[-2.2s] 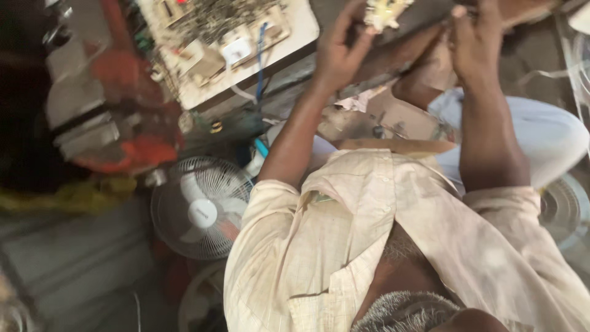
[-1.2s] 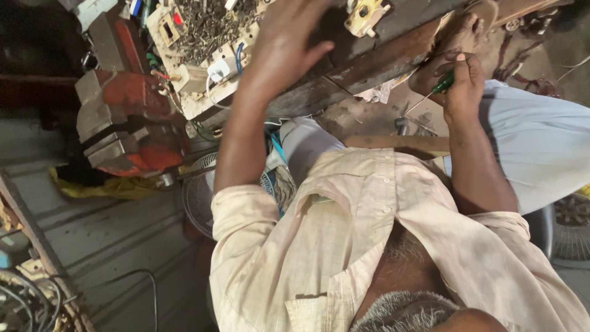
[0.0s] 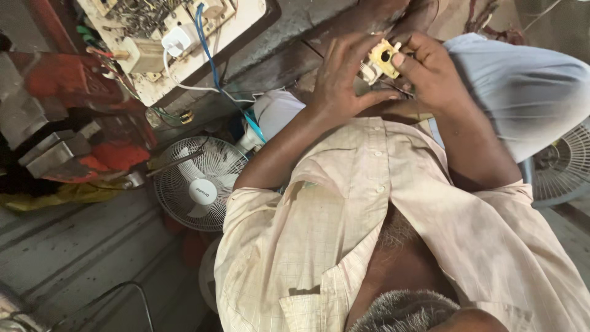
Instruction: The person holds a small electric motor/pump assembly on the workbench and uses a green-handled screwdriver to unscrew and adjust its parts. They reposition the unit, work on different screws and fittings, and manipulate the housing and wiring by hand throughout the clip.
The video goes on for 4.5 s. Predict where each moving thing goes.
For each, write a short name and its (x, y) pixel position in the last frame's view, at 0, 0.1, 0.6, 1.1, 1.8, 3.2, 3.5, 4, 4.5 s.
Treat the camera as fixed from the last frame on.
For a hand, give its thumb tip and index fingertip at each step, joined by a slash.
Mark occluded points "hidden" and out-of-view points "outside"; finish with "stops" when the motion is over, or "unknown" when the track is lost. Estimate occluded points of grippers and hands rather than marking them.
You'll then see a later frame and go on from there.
cream plastic motor/pump assembly: (382, 61) (374, 66) (360, 82) (357, 85) (341, 63) (345, 78) (347, 78) (350, 85) (351, 89)
green-handled screwdriver: (412, 57) (408, 61) (383, 69) (372, 77) (372, 78) (387, 76) (392, 79) (393, 85) (395, 88)
left hand: (392, 93)/(375, 33) (377, 98)/(361, 45) (343, 98)/(342, 63) (340, 100)/(338, 65) (332, 80)/(332, 61) (342, 89)/(340, 66) (343, 93)/(341, 64) (349, 104)/(349, 67) (351, 106)/(349, 69)
right hand: (394, 60)/(388, 47) (394, 61)/(387, 51) (369, 78)/(364, 68) (352, 93)/(347, 70) (342, 95)/(354, 52) (361, 94)/(364, 62) (361, 101)/(368, 66) (360, 106)/(367, 70) (362, 106)/(370, 70)

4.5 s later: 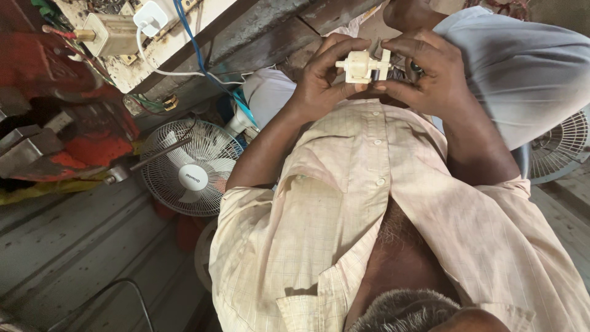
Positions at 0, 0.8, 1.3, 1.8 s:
cream plastic motor/pump assembly: (363, 67) (372, 60) (370, 69) (370, 49)
left hand: (365, 88)/(366, 45) (371, 95)/(358, 31) (369, 102)/(357, 43) (363, 80)/(340, 17)
right hand: (377, 87)/(389, 46) (386, 76)/(396, 52) (386, 83)/(396, 67) (378, 78)/(396, 45)

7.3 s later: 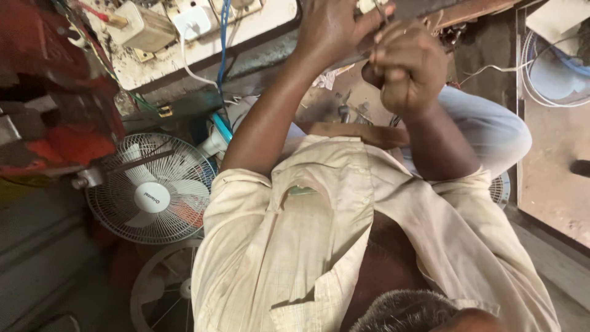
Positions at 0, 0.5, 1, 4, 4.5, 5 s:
cream plastic motor/pump assembly: hidden outside outside hidden hidden (359, 19)
green-handled screwdriver: (386, 20) outside outside (392, 47) (394, 48) (396, 49)
right hand: (391, 62)/(382, 55) (374, 44)/(397, 45) (405, 16)/(427, 25) (395, 54)/(408, 59) (402, 75)/(397, 71) (383, 46)/(400, 40)

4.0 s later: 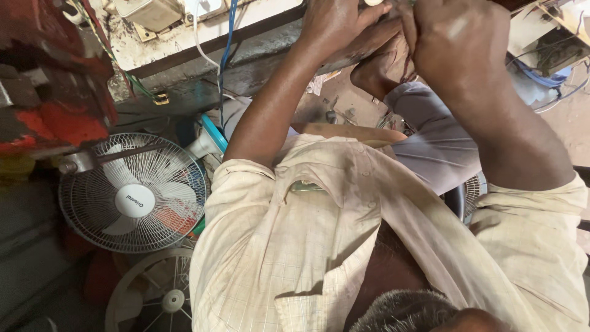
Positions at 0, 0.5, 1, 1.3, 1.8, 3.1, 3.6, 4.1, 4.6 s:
green-handled screwdriver: (408, 3) (411, 5) (413, 6) (406, 1) (411, 10) outside outside outside (434, 9)
right hand: (412, 10)/(425, 16) (416, 35)/(413, 30) (397, 6)/outside (411, 12)/outside (406, 26)/outside outside outside (440, 6)/outside (434, 26)/(444, 26)

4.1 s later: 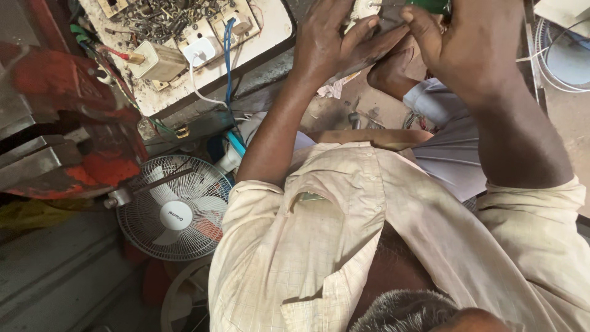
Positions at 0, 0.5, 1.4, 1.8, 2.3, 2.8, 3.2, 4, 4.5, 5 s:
cream plastic motor/pump assembly: (364, 9) (365, 12) (369, 6) (371, 3) (371, 4) (373, 3) (373, 4) (372, 6) (374, 8) (376, 10)
green-handled screwdriver: (426, 4) (419, 20) (425, 18) (432, 9) (427, 17) (427, 10) (435, 9) (412, 20) (418, 21) (426, 36)
left hand: (373, 22)/outside (371, 17)/(358, 1) (373, 12)/outside (374, 11)/outside (374, 11)/outside (377, 10)/outside (377, 11)/outside (371, 12)/outside (370, 16)/outside (374, 17)/outside
right hand: (422, 17)/outside (422, 35)/(432, 34) (429, 28)/outside (423, 25)/outside (429, 34)/(434, 13) (436, 20)/outside (428, 27)/outside (422, 38)/(423, 24) (425, 31)/(434, 15) (425, 42)/(431, 28)

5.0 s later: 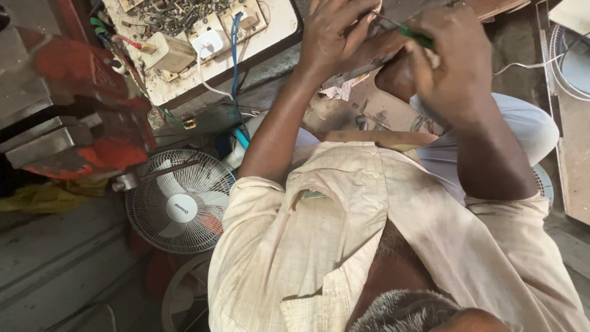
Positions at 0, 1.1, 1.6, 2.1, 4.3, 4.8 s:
cream plastic motor/pump assembly: (372, 10) (361, 9) (359, 15) (368, 14) (356, 22) (360, 19)
right hand: (415, 41)/(419, 27) (375, 26)/outside (374, 29)/(387, 5) (377, 32)/(388, 5) unknown

